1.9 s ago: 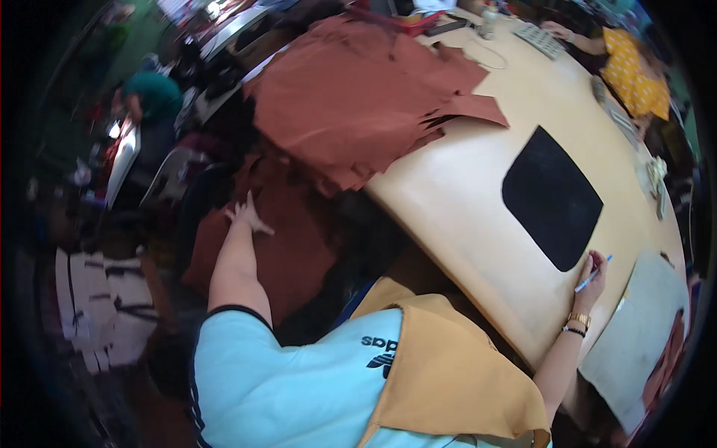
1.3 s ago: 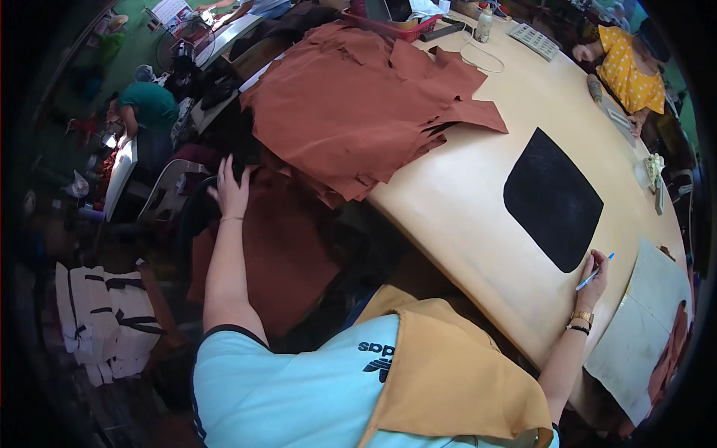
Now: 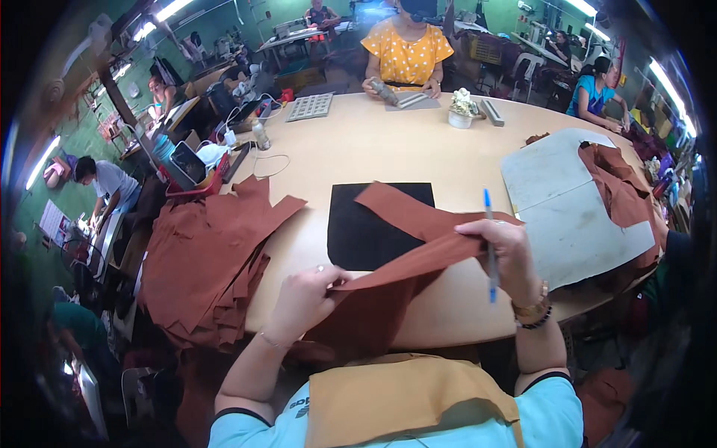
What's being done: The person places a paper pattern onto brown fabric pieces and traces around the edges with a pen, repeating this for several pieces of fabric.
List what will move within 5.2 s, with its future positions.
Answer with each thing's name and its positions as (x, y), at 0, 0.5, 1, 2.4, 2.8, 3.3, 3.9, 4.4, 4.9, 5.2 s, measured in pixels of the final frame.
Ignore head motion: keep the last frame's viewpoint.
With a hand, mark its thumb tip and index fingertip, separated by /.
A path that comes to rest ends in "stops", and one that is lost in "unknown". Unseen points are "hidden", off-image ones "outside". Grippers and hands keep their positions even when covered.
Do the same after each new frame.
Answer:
blue ballpoint pen: (491, 246) (499, 169) (545, 156) (587, 291) (574, 279) (576, 225) (516, 275) (512, 270) (506, 266) (512, 270)
pale gray paper pattern: (566, 207) (566, 207) (566, 207) (566, 207) (560, 212) (457, 172) (413, 265) stops
brown fabric piece: (392, 274) (402, 239) (415, 114) (406, 328) stops
left hand: (348, 284)/(347, 279) (316, 184)/(317, 184) (321, 127)/(320, 119) unknown
right hand: (475, 245)/(462, 225) (487, 158)/(485, 151) (527, 132)/(525, 121) (584, 269)/(600, 273) (577, 249)/(577, 245) (545, 166)/(535, 142) (499, 260)/(505, 245) (493, 262)/(504, 246) (489, 264)/(501, 249) (495, 265)/(502, 255)

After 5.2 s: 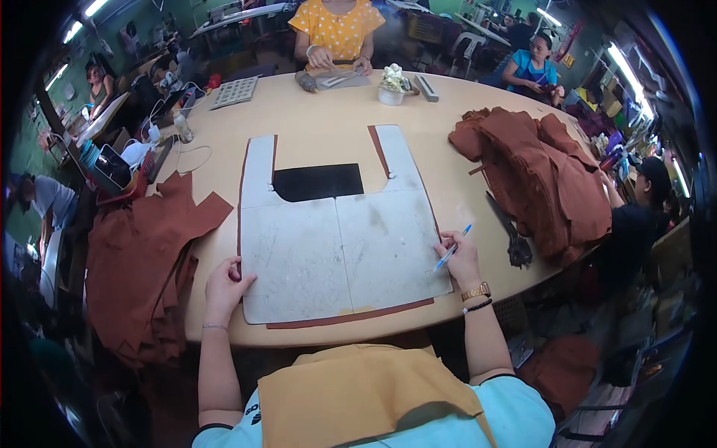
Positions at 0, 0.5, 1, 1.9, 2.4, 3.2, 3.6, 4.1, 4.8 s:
blue ballpoint pen: (453, 248) (460, 246) (458, 248) (468, 245) (466, 237) (366, 198) (368, 204) (344, 182) (310, 183)
left hand: (253, 276)/(240, 259) (244, 268)/(234, 252) (242, 266)/(232, 251) (249, 265)/(242, 251) (328, 220)/(323, 194) (328, 230)/(321, 209) (320, 233)/(313, 216) (318, 237)/(297, 210) (318, 237)/(294, 211)
right hand: (433, 244)/(440, 233) (443, 238)/(445, 229) (438, 242)/(442, 232) (448, 238)/(451, 229) (462, 217)/(445, 218) (346, 197)/(348, 196) (349, 201)/(350, 202) (320, 184)/(320, 183) (288, 189)/(289, 188)

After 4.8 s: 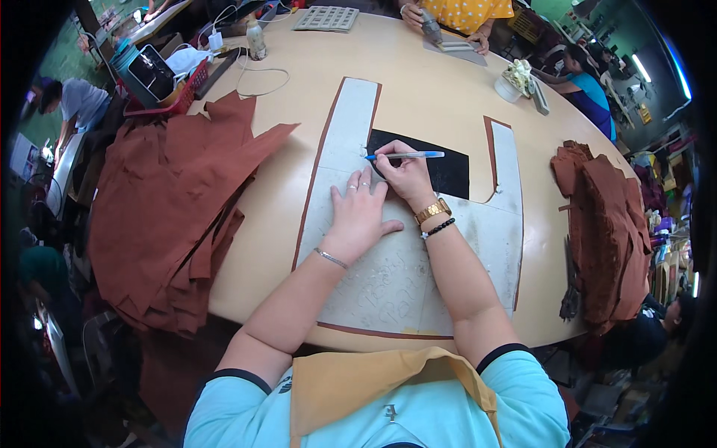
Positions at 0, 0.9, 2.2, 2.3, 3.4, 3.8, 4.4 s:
blue ballpoint pen: (404, 156) (521, 203) (520, 200) (523, 201) (407, 149) stops
left hand: (398, 223)/(378, 183) (393, 226)/(379, 182) (338, 149)/(319, 121) (334, 147)/(324, 123) (329, 176)/(328, 172) stops
right hand: (376, 154)/(378, 152) (505, 191)/(504, 193) (504, 187)/(503, 187) (506, 186)/(505, 187) (381, 147)/(382, 150) (376, 153)/(378, 154) (377, 153)/(380, 154)

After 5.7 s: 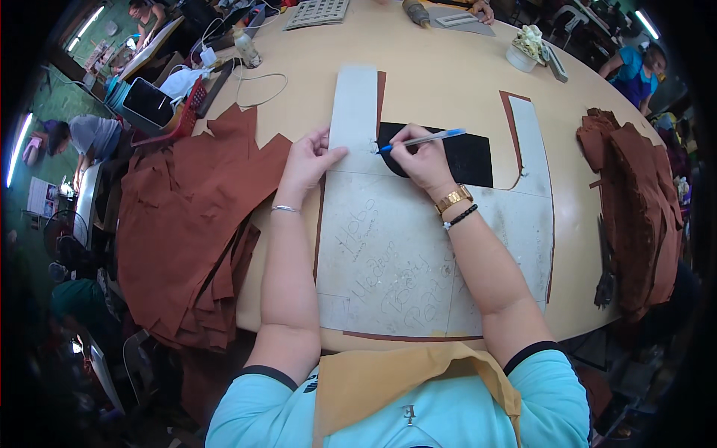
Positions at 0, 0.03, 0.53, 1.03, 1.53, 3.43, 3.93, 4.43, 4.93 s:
blue ballpoint pen: (421, 140) (426, 138) (418, 141) (466, 139) (538, 279) (537, 230) (540, 225) (538, 228) (537, 231)
pale gray paper pattern: (437, 255) (437, 255) (438, 256) (438, 253) (438, 243) (612, 232) stops
brown fabric piece: (403, 338) (403, 338) (403, 338) (403, 338) (403, 338) (156, 389) (167, 395) (229, 373) outside
left hand: (345, 148)/(339, 132) (343, 150)/(340, 135) (336, 180)/(338, 174) (336, 167)/(342, 156) (340, 171)/(329, 142) unknown
right hand: (393, 142)/(394, 142) (395, 139)/(397, 139) (388, 144)/(390, 145) (445, 125)/(435, 126) (529, 266)/(544, 252) (521, 217)/(527, 199) (522, 213)/(527, 196) unknown

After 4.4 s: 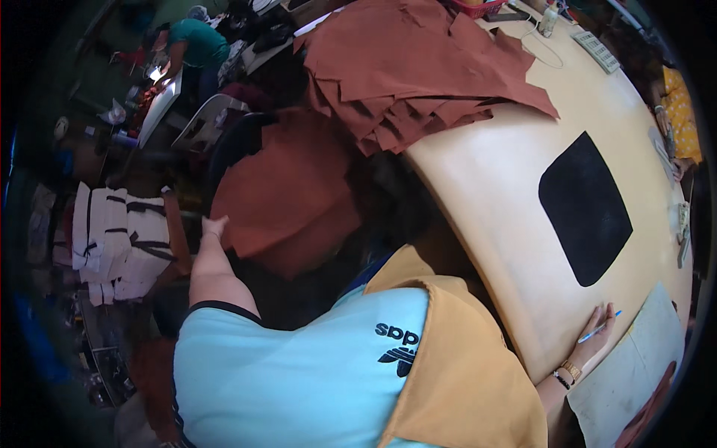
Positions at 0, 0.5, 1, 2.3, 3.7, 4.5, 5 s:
blue ballpoint pen: (597, 326) (595, 326) (592, 323) (553, 311) hidden (545, 378) (564, 259)
brown fabric piece: (289, 190) (335, 201) stops
brown fabric piece: (403, 54) (403, 54) (410, 49) (527, 208) hidden (561, 258) (552, 247)
left hand: (226, 206)/(204, 205) (334, 102)/(344, 81) (344, 92)/(349, 82) (530, 280)/(538, 278) (659, 79)/(664, 76) (487, 227)/(493, 223) (543, 249)/(569, 205)

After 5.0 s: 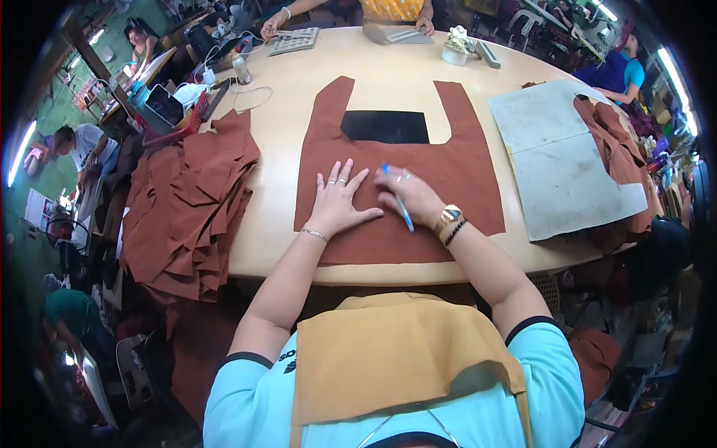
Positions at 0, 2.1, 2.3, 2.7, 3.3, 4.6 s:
blue ballpoint pen: (398, 198) (411, 205) (403, 214) (400, 199) (397, 202) (616, 167)
pale gray paper pattern: (555, 160) (555, 160) (555, 160) (555, 160) (555, 160) (540, 86)
right hand: (383, 198)/(381, 184) (395, 204)/(399, 193) (389, 209)/(387, 194) (382, 201)/(382, 192) (378, 203)/(378, 185) (596, 95)/(592, 82)

